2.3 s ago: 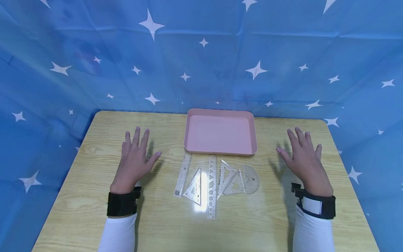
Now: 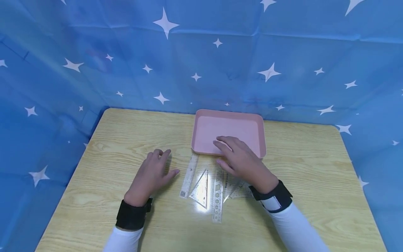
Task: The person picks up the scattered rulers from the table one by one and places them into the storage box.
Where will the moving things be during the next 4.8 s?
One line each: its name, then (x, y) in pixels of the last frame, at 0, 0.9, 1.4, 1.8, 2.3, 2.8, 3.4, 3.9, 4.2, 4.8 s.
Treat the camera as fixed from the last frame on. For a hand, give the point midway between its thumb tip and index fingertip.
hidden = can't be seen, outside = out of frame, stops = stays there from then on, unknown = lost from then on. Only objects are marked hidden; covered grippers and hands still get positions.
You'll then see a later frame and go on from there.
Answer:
clear straight ruler: (189, 176) (188, 177) (186, 176) (183, 176) (182, 173) stops
left hand: (174, 161) (186, 180) (183, 180) (180, 179) (175, 174) (172, 177) (171, 176) (172, 175) (172, 175) (172, 170)
right hand: (215, 151) (190, 164) (190, 169) (190, 169) (191, 169) (191, 168) (194, 165) (194, 164) stops

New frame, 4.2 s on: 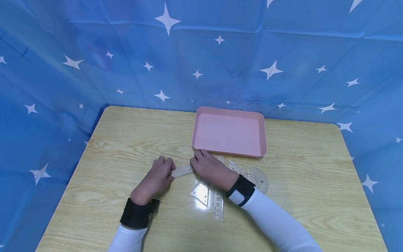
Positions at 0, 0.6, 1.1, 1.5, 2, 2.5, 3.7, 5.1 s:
clear straight ruler: (183, 171) (185, 170) (194, 162) (200, 148) (205, 147) (214, 147) (219, 146) (224, 142)
left hand: (173, 173) (173, 168) (181, 153) (191, 144) (201, 146) (208, 154) (205, 145) (212, 138)
right hand: (195, 162) (198, 163) (207, 160) (211, 156) (211, 158) (215, 144) (226, 145) (233, 139)

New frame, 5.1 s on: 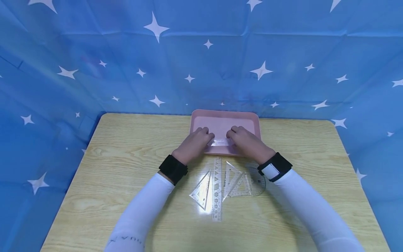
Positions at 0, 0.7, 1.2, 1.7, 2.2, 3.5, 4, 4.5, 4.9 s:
small clear triangular set square: (202, 191) (202, 191) (202, 191) (202, 191) (202, 191) (201, 190) (199, 181) (195, 174) (195, 172)
left hand: (207, 140) (209, 144) (211, 144) (210, 139) (206, 149) (198, 171) (198, 177) (192, 176) (188, 175)
right hand: (228, 140) (228, 144) (228, 144) (228, 142) (222, 149) (204, 187) (204, 180) (203, 175) (202, 174)

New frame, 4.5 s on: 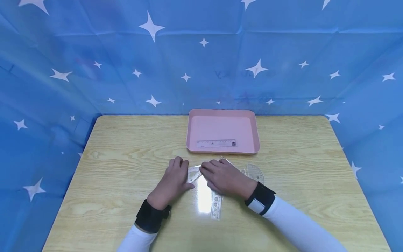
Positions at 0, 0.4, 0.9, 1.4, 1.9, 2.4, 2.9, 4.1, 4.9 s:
small clear triangular set square: (194, 174) (194, 172) (194, 171) (194, 171) (193, 171) (194, 170) (194, 169) (201, 157) (207, 134)
left hand: (190, 175) (187, 174) (189, 172) (188, 172) (188, 172) (189, 168) (188, 164) (200, 151) (203, 131)
right hand: (202, 174) (201, 173) (201, 173) (200, 172) (198, 167) (199, 163) (200, 162) (204, 152) (210, 130)

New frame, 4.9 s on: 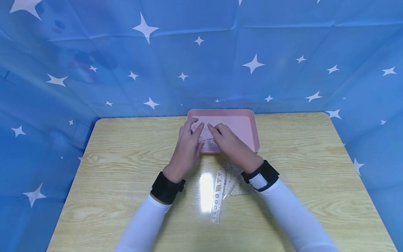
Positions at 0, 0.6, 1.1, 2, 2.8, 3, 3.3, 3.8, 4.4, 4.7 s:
small clear triangular set square: (205, 136) (206, 129) (207, 126) (211, 126) (210, 125) (211, 125) (208, 126) stops
left hand: (201, 132) (203, 125) (203, 126) (205, 128) (207, 126) (208, 125) (208, 128) (218, 144) (226, 164) (225, 169)
right hand: (209, 132) (212, 125) (219, 130) (248, 143) (256, 157) (255, 159) (253, 163) (240, 169) (232, 181) (229, 187)

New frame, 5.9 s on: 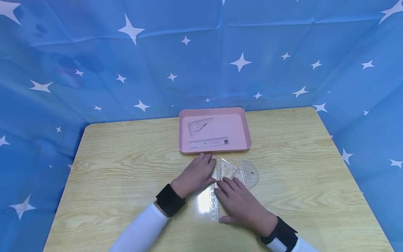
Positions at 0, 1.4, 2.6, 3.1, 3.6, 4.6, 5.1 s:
clear stencil ruler with shape cutouts: (214, 188) (212, 191) (207, 188) (208, 183) (209, 175) (216, 155) (217, 149)
left hand: (215, 171) (207, 174) (196, 179) (197, 177) (199, 171) (210, 153) (210, 150)
right hand: (216, 205) (216, 209) (222, 196) (218, 188) (218, 173) (221, 152) (222, 148)

